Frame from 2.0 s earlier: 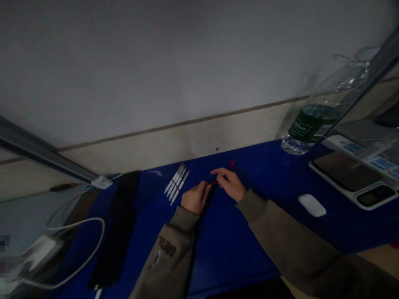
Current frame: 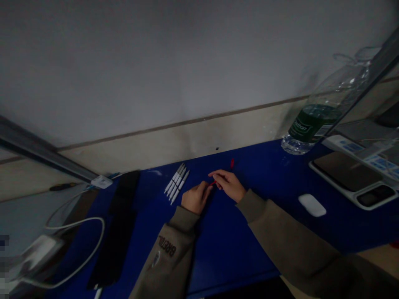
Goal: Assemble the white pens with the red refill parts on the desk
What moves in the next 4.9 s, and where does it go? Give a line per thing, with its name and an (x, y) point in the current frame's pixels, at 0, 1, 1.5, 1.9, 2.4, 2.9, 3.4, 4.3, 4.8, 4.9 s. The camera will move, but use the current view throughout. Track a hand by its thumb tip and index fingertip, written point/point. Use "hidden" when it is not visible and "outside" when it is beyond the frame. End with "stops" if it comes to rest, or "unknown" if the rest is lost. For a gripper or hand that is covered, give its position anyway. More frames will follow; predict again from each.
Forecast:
red pen grip section: (232, 164) (232, 164) (232, 164) (232, 164) (225, 167) (218, 175) (213, 176) (212, 179) (211, 183) hidden
red pen body with refill: (211, 184) (206, 182) (203, 181) (203, 180) (207, 184) (208, 185) (207, 185) (206, 185) hidden hidden
left hand: (211, 188)/(209, 187) (210, 189)/(209, 188) (204, 184)/(201, 192) (203, 184)/(200, 192) (208, 186)/(204, 193) (210, 187)/(205, 194) (211, 188)/(206, 194) (208, 185)/(203, 194) (213, 190)/(207, 189) (212, 190)/(208, 185)
right hand: (214, 175)/(208, 176) (211, 186)/(199, 173) (218, 179)/(213, 165) (228, 163)/(224, 164) (221, 168)/(224, 154) (221, 166)/(217, 167) (218, 169)/(219, 169) (215, 171)/(217, 172) (208, 184)/(210, 187) (207, 185)/(210, 189)

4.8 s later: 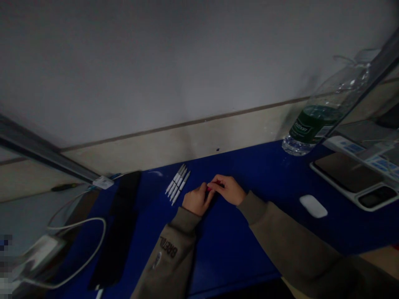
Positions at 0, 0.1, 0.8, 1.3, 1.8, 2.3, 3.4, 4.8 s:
right hand: (209, 185)/(211, 188) (209, 185)/(211, 190) (211, 181)/(213, 186) (211, 181)/(215, 187) (211, 181)/(216, 189) (211, 181)/(218, 190) (211, 180)/(220, 188) (220, 169)/(227, 182)

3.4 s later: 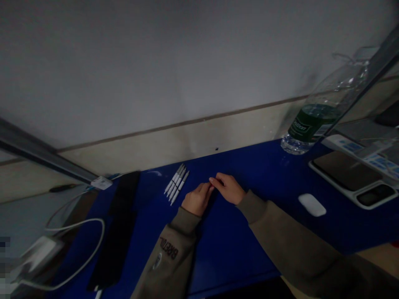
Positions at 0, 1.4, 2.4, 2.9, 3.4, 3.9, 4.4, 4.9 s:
red pen grip section: hidden (217, 180) (212, 179) (197, 176) (190, 174) (189, 174) (189, 175) (201, 180)
red pen body with refill: hidden (209, 185) (206, 185) (194, 183) (186, 181) (185, 180) (186, 181) (192, 183)
bunch of white pens: (176, 184) (176, 184) (176, 184) (176, 184) (176, 184) (181, 176) (184, 174) (208, 179)
left hand: (213, 190)/(213, 186) (212, 189)/(211, 183) (207, 187)/(205, 189) (195, 184)/(193, 188) (188, 183)/(185, 185) (186, 183)/(175, 173) (187, 185)/(178, 173) (206, 192)/(207, 175)
right hand: (210, 180)/(219, 187) (219, 169)/(226, 182) (218, 174)/(222, 175) (218, 174)/(221, 177) (218, 174)/(221, 178) (218, 175)/(221, 178) (217, 176)/(220, 179) (209, 185)/(211, 176)

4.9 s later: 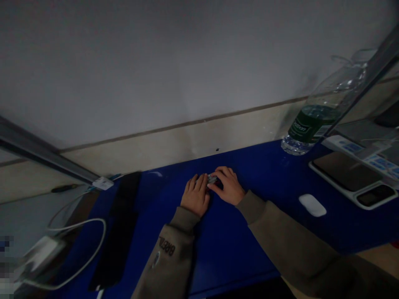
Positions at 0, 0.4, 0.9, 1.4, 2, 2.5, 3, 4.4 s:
red pen grip section: (202, 181) (212, 186) (211, 186) hidden hidden hidden hidden hidden
red pen body with refill: (193, 184) (198, 186) (204, 188) hidden hidden hidden hidden hidden
left hand: (207, 192)/(208, 176) (208, 192)/(208, 176) (198, 181)/(193, 173) (198, 180)/(198, 170) (206, 184)/(206, 173) (208, 188)/(208, 175) (208, 189)/(210, 175) (208, 189)/(210, 184)
right hand: (210, 185)/(212, 177) (211, 190)/(207, 178) (212, 182)/(211, 170) (210, 183)/(207, 174) (212, 187)/(208, 177) (211, 188)/(206, 175) (212, 186)/(208, 173) (212, 186)/(209, 186)

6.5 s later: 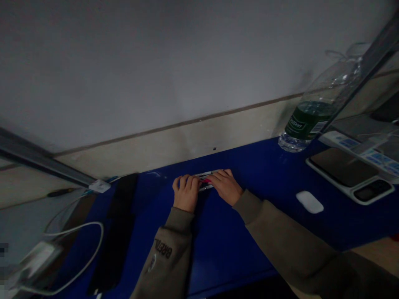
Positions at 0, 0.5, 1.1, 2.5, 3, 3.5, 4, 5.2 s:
left hand: (202, 183)/(201, 180) (205, 186)/(205, 183) (204, 185)/(204, 182) (207, 187)/(206, 181) (207, 188)/(207, 184) (209, 190)/(209, 186) (209, 189)/(208, 184) (207, 185)/(197, 198)
right hand: (210, 183)/(207, 181) (209, 185)/(205, 184) (211, 185)/(203, 181) (212, 178)/(208, 179) (212, 177)/(207, 177) (211, 179)/(206, 176) (211, 180)/(206, 176) (216, 172)/(212, 170)

